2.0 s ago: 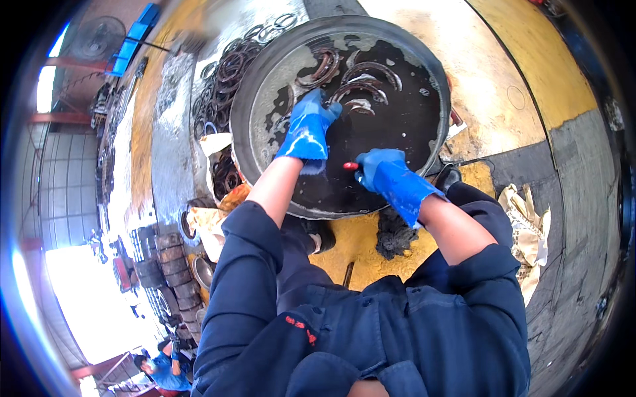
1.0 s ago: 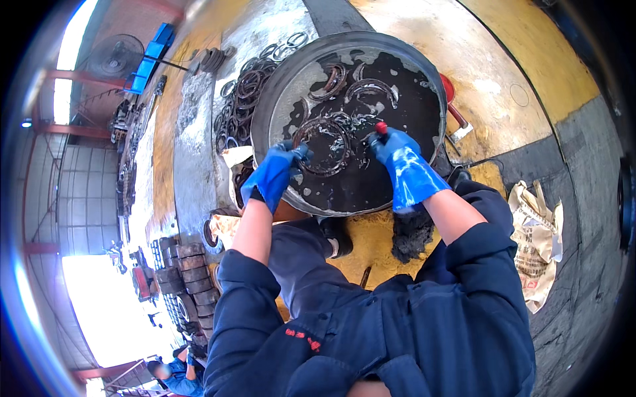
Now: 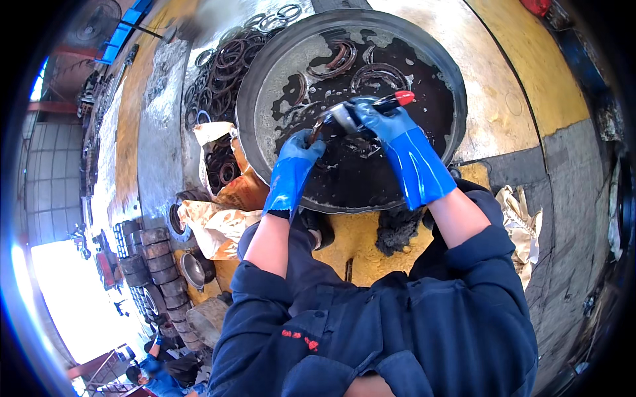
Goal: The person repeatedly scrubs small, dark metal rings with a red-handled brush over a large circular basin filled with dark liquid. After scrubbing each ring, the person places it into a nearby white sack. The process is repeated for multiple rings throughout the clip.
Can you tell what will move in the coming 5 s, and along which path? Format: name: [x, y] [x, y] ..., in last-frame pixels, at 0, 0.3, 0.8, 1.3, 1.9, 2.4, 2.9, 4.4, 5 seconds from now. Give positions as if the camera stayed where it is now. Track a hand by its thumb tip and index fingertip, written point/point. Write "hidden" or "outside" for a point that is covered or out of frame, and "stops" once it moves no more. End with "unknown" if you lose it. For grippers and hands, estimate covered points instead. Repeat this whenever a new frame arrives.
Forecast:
red-tipped black-handled brush: [366, 109] [371, 109] [356, 112] [344, 182] [373, 167] [381, 98] [374, 127] [351, 126] [352, 128]
dark reddish-brown metal ring: [326, 139] [325, 136] [327, 150] [327, 165] [326, 146] [325, 142] [310, 129] [324, 146] [320, 135]
left hand: [322, 145]/[320, 138] [321, 140]/[317, 129] [325, 143]/[329, 136] [319, 155]/[333, 147] [302, 133]/[312, 128] [299, 124]/[310, 123] [277, 121]/[286, 118] [302, 121]/[310, 123] [312, 117]/[319, 120]
right hand: [357, 108]/[351, 108] [362, 106]/[361, 109] [350, 111]/[348, 110] [344, 182]/[329, 168] [370, 162]/[365, 154] [365, 99]/[363, 94] [368, 124]/[368, 126] [344, 125]/[340, 112] [350, 125]/[349, 116]

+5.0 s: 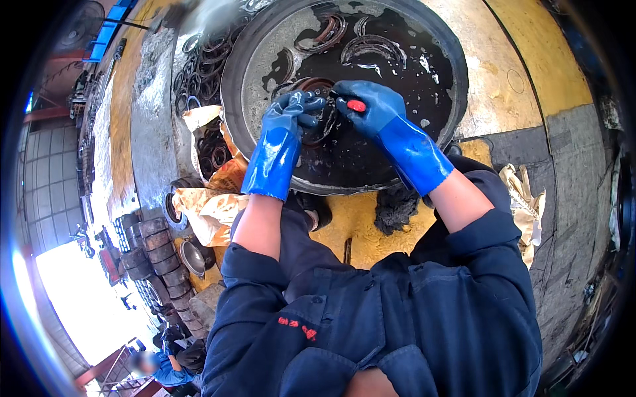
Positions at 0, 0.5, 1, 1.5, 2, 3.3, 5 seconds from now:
red-tipped black-handled brush: [345, 104] [354, 106] [348, 121] [359, 86] [367, 107] [366, 84] [356, 113]
dark reddish-brown metal ring: [311, 112] [316, 111] [317, 110] [313, 112] [305, 97] [318, 114] [324, 111]
left hand: [301, 94]/[309, 96] [305, 97]/[313, 97] [300, 91]/[310, 94] [287, 91]/[299, 94] [276, 89]/[287, 86] [316, 109]/[317, 102] [319, 100]/[321, 97]
right hand: [342, 100]/[341, 91] [340, 108]/[339, 103] [340, 116]/[342, 120] [349, 86]/[350, 80] [353, 102]/[356, 107] [354, 78]/[353, 80] [343, 114]/[346, 116]

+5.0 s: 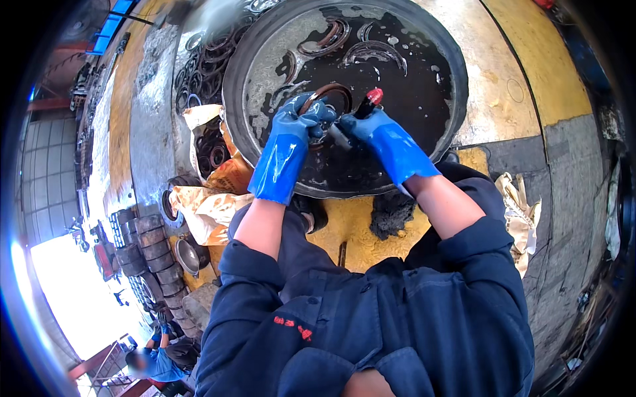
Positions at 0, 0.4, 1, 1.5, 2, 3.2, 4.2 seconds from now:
red-tipped black-handled brush: [356, 117] [359, 98] [356, 113] [370, 108] [383, 92] [352, 108] [353, 111]
dark reddish-brown metal ring: [324, 114] [323, 116] [318, 106] [320, 96] [313, 125] [318, 112] [318, 111]
left hand: [320, 103]/[321, 101] [319, 103]/[320, 99] [307, 96]/[310, 93] [303, 104]/[294, 91] [307, 109]/[307, 106] [314, 104]/[317, 97] [314, 104]/[318, 97]
right hand: [342, 118]/[345, 120] [345, 100]/[349, 97] [344, 108]/[346, 111] [352, 115]/[355, 111] [368, 92]/[369, 88] [341, 113]/[345, 112] [341, 113]/[344, 112]

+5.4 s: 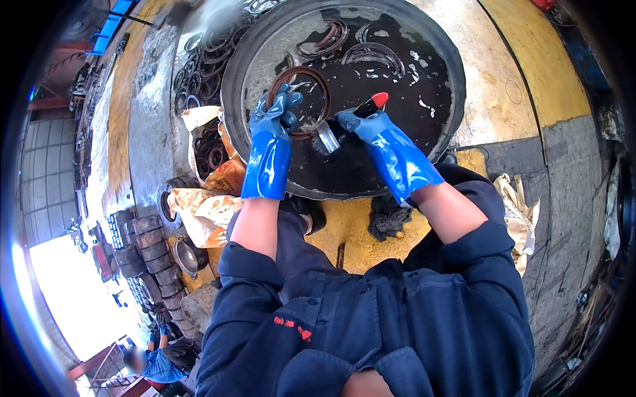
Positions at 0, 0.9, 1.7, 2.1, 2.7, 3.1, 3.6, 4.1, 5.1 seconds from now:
red-tipped black-handled brush: [348, 122] [349, 125] [369, 97] [356, 94] [344, 109] [356, 135] [391, 94] [379, 106] [349, 109]
dark reddish-brown metal ring: [298, 103] [317, 130] [328, 141] [324, 135] [315, 138] [317, 129] [316, 118] [315, 112] [319, 116]
left hand: [284, 97]/[285, 88] [305, 118]/[311, 117] [323, 131]/[328, 120] [326, 123]/[331, 115] [312, 107]/[322, 111] [307, 108]/[318, 108] [297, 105]/[303, 103] [302, 107]/[307, 104] [305, 109]/[309, 108]
right hand: [337, 112]/[337, 112] [337, 127]/[340, 127] [354, 95]/[354, 98] [340, 91]/[338, 86] [336, 108]/[335, 107] [345, 142]/[344, 139] [374, 88]/[376, 93] [372, 98]/[370, 108] [346, 117]/[345, 103]

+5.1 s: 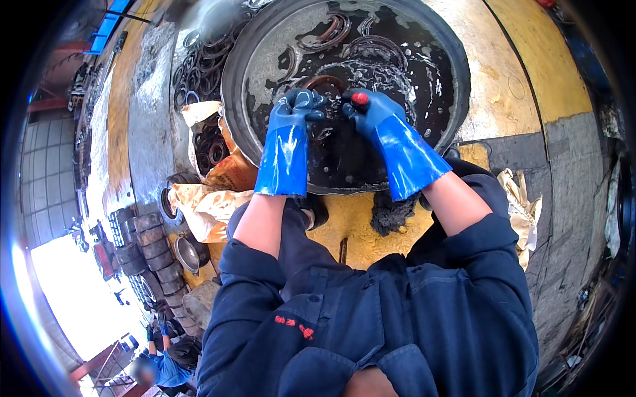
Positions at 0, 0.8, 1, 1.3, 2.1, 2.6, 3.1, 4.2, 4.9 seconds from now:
red-tipped black-handled brush: [353, 102] [359, 112] [368, 104] [362, 116] [351, 113] [347, 107] [376, 89] [379, 79] [382, 85]
dark reddish-brown metal ring: [323, 109] [319, 83] [324, 95] [337, 115] [329, 97] [313, 97] [317, 83] [177, 222] hidden
left hand: [308, 102]/[312, 101] [280, 80]/[293, 77] [310, 90]/[291, 76] [332, 118]/[331, 104] [306, 92]/[309, 92] [297, 89]/[302, 87] [302, 86]/[307, 84] [183, 234]/[184, 230] [217, 234]/[219, 236]
right hand: [350, 109]/[349, 96] [348, 96]/[348, 103] [355, 110]/[359, 106] [360, 121]/[362, 111] [342, 102]/[339, 104] [343, 108]/[341, 95] [379, 87]/[376, 92] [384, 96]/[384, 98] [379, 94]/[379, 96]

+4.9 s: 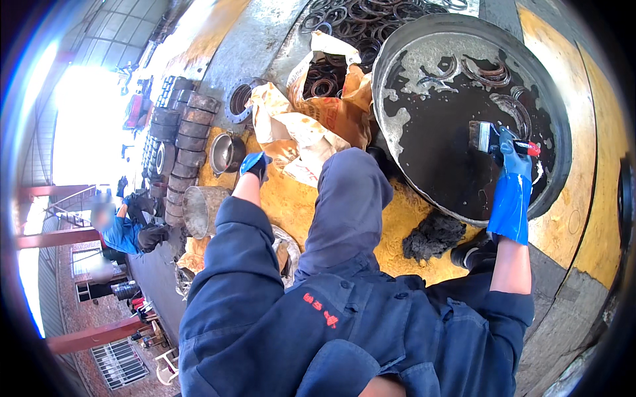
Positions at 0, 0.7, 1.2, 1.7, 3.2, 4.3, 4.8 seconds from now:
red-tipped black-handled brush: [501, 142] [483, 151] [445, 178] [470, 156] [499, 138] [452, 177] [503, 163]
dark metal ring: [508, 116] [508, 116] [508, 116] [487, 106] [445, 133] [444, 137] [458, 126]
left hand: [268, 154]/[267, 157] [398, 84]/[393, 79] [510, 111]/[521, 99] [474, 91]/[471, 81] [441, 136]/[442, 124] [445, 129]/[451, 134] [436, 106]/[444, 111]
right hand: [495, 147]/[492, 148] [474, 150]/[475, 150] [448, 186]/[449, 179] [466, 164]/[469, 162] [498, 123]/[493, 129] [456, 173]/[450, 155] [496, 160]/[498, 156]

